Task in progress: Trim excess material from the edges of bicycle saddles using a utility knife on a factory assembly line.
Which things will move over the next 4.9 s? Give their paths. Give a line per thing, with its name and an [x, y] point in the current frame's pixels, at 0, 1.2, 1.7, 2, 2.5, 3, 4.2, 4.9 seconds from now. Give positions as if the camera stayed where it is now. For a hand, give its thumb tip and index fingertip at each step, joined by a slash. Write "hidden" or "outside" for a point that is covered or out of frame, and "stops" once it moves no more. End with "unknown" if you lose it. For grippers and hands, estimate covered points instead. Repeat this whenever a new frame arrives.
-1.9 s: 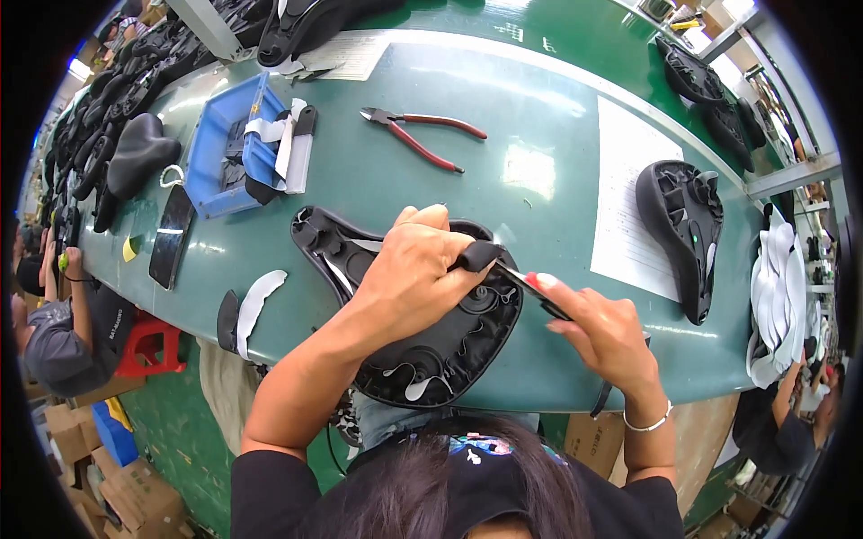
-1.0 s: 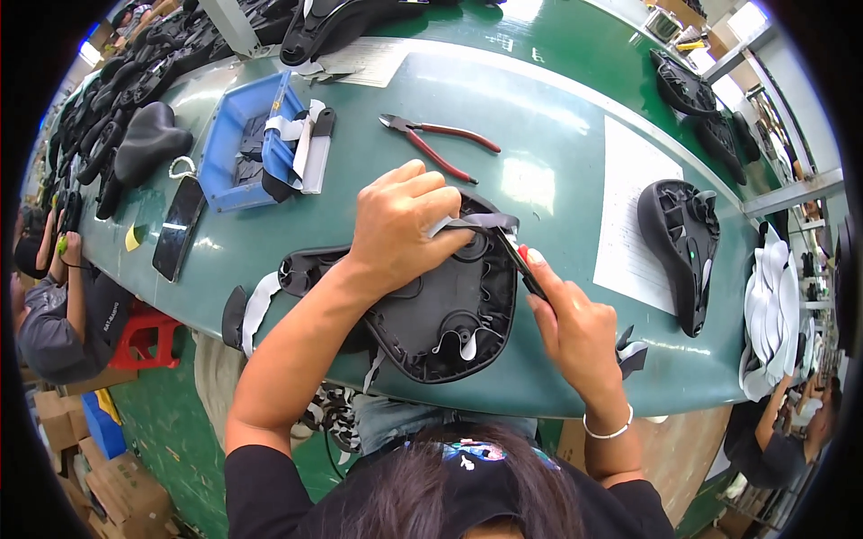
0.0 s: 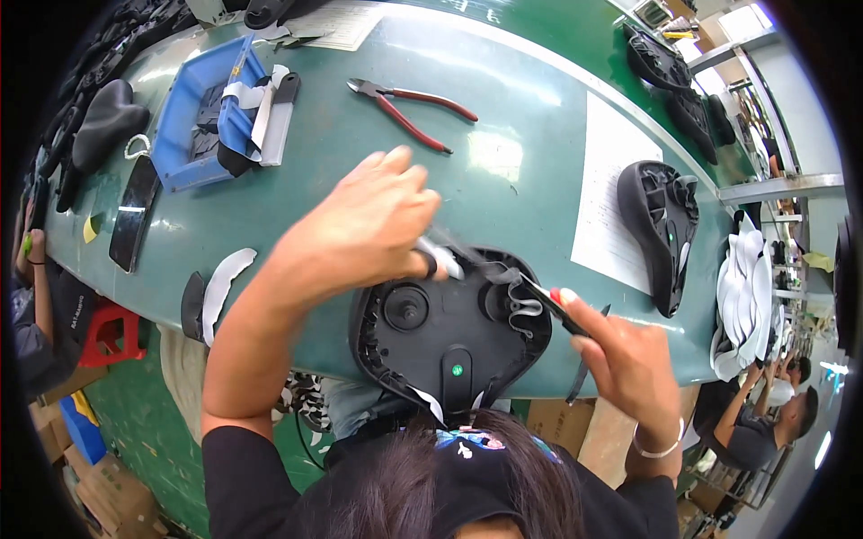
red utility knife: [553, 305] [702, 118] [633, 55] [641, 119] [581, 282] [522, 298] [523, 267] [520, 285]
black bicycle saddle: [450, 337] outside stops
black bicycle saddle: [657, 61] [657, 61] [628, 37] [606, 62] [430, 231] [418, 246] [433, 284] [419, 251]
black and white strip of saddle cover: [452, 256] [499, 329] [513, 313] stops
black and white strip of saddle cover: hidden hidden hidden hidden hidden hidden [461, 188] [442, 167]
left hand: [447, 242]/[427, 218] [560, 249]/[548, 251] [535, 174]/[519, 191] [509, 119]/[517, 129] [429, 139]/[419, 139] [425, 150]/[413, 149] [487, 204]/[476, 231] [412, 90]/[421, 124]
right hand: [582, 344]/[570, 291] [694, 119]/[704, 111] [615, 49]/[621, 54] [623, 115]/[616, 110] [569, 315]/[588, 263] [522, 336]/[535, 286] [538, 314]/[537, 266] [534, 330]/[539, 281]

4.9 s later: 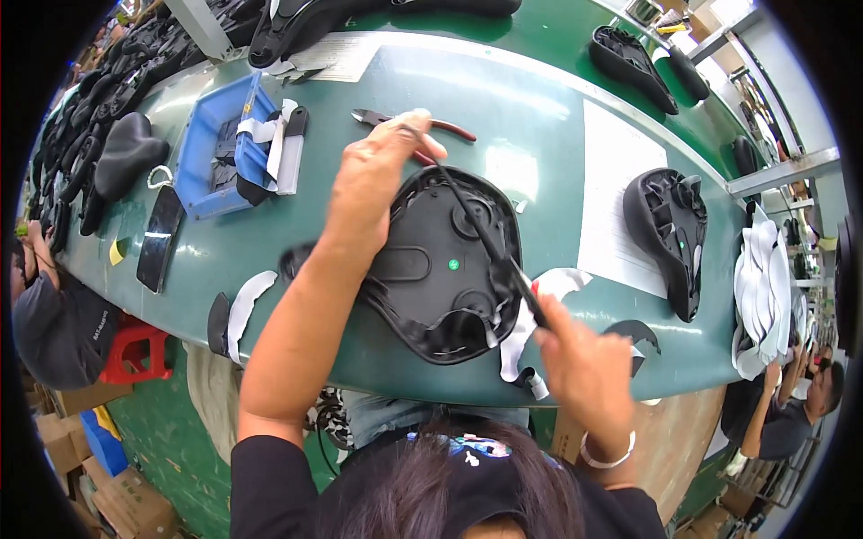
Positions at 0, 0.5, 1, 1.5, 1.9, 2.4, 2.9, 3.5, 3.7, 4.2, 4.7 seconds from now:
red utility knife: [529, 295] [561, 324] [558, 330] [534, 403] [658, 296] [594, 60] [623, 152] [587, 275] [549, 303] [526, 255] [568, 264]
black bicycle saddle: [431, 265] [458, 337] [460, 341] [467, 344] [465, 216] outside stops
black bicycle saddle: [631, 67] [631, 67] [631, 67] [631, 67] [631, 67] [583, 31] [535, 83] [482, 242] [467, 256] [440, 304] [446, 306]
black and white strip of saddle cover: [452, 189] [154, 241] [455, 170] [106, 339] [415, 146] [457, 244] [457, 244] [457, 244] [457, 244] hidden hidden
left hand: [416, 122]/[428, 151] [83, 222]/[118, 284] [465, 97]/[484, 131] unknown
right hand: [543, 338]/[546, 290] [589, 357]/[562, 315] [580, 371]/[574, 328] [530, 432]/[551, 389] [640, 308]/[651, 289] [582, 48]/[587, 49] [609, 162]/[604, 156] [590, 294]/[576, 262] [551, 347]/[561, 298] [523, 280]/[546, 228] [561, 297]/[583, 238]

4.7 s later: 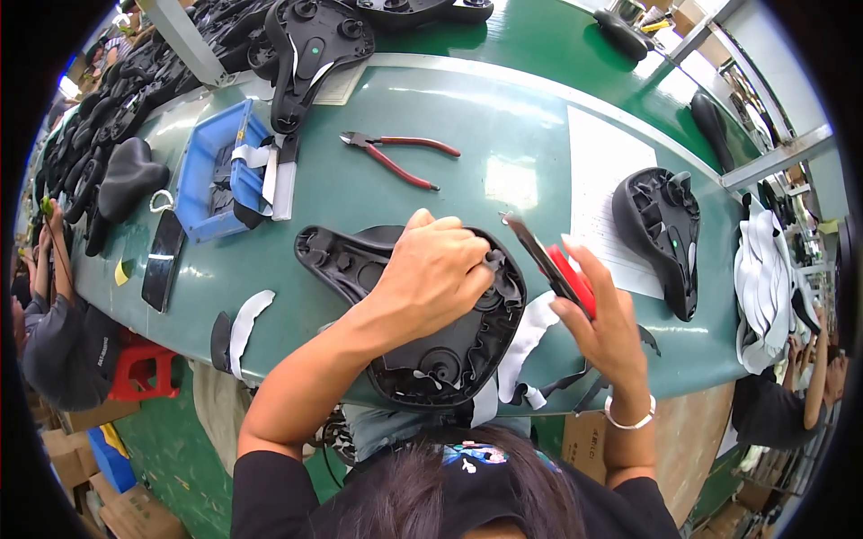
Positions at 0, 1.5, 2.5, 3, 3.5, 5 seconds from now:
red utility knife: [556, 269] [524, 315] [544, 299] [549, 386] [631, 284] [628, 29]
black bicycle saddle: [429, 317] [416, 286] [439, 365] [455, 362] [431, 279] outside
black bicycle saddle: [622, 35] [622, 35] [622, 35] [622, 35] [622, 35] [579, 12]
black and white strip of saddle cover: [491, 260] [406, 164] [465, 273] [261, 277] hidden [507, 246]
left hand: [483, 272]/[465, 272] [404, 155]/[402, 184] [485, 283]/[472, 273] [83, 259]/[101, 273] [393, 210]/[391, 220] [515, 192]/[513, 196]
right hand: [551, 304]/[568, 243] [539, 349]/[536, 301] [561, 314]/[532, 268] [548, 414]/[568, 360] [596, 295]/[630, 251] [613, 34]/[609, 28]

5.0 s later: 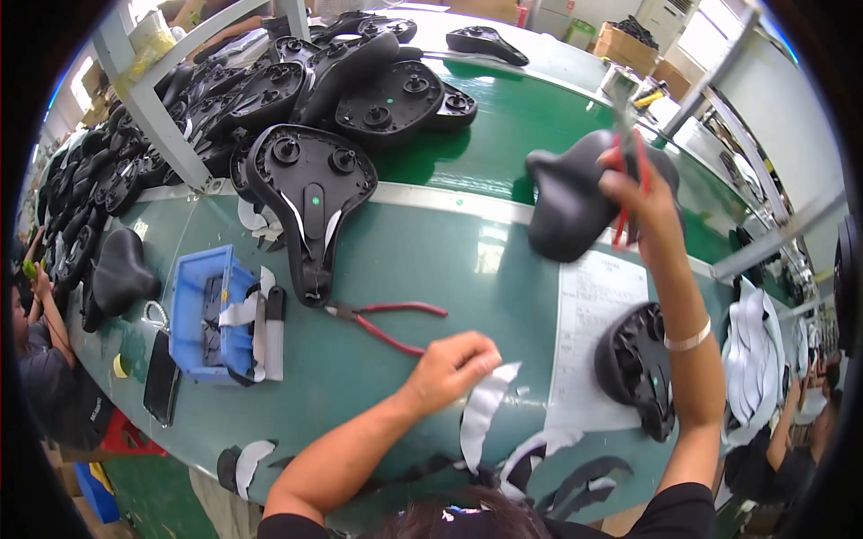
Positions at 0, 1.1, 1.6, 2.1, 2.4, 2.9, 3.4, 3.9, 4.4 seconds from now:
red utility knife: [628, 164] [495, 497] [566, 401] [521, 455] [501, 462] [503, 446] [509, 458] [486, 515] [501, 379]
black bicycle saddle: [577, 195] [396, 462] [411, 452] [412, 474] [415, 463] [425, 451] [411, 432] [403, 446] [414, 452]
black and white strip of saddle cover: hidden [482, 436] [520, 403] [472, 405] [377, 383] [478, 360] stops
left hand: [493, 360]/[492, 358] [351, 430]/[351, 405] [338, 456]/[279, 436] [469, 431]/[457, 437] [352, 385]/[387, 406] [410, 397]/[378, 370] [384, 447]/[385, 398] [381, 504]/[328, 465] [417, 538]/outside
right hand: [611, 177]/[607, 160] [492, 521]/[503, 490] [537, 421]/[553, 383] [530, 465]/[526, 433] [509, 493]/[510, 460] [519, 472]/[510, 440] [517, 480]/[518, 443] [485, 534]/[499, 502] [478, 418]/[492, 376]

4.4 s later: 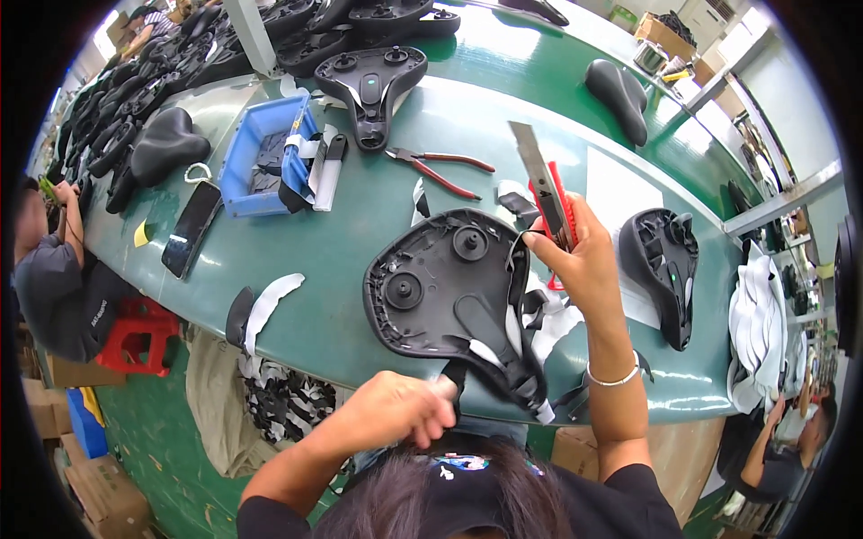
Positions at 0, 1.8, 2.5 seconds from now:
red utility knife: [550, 202] [635, 115] [612, 218]
black bicycle saddle: [452, 296] [466, 2] [466, 2]
black bicycle saddle: [618, 97] [599, 76] [580, 153]
left hand: [450, 386]/[440, 423] [527, 174]/[517, 169] [560, 214]/[558, 164]
right hand: [528, 240]/[541, 203] [627, 102]/[630, 103] [595, 260]/[578, 215]

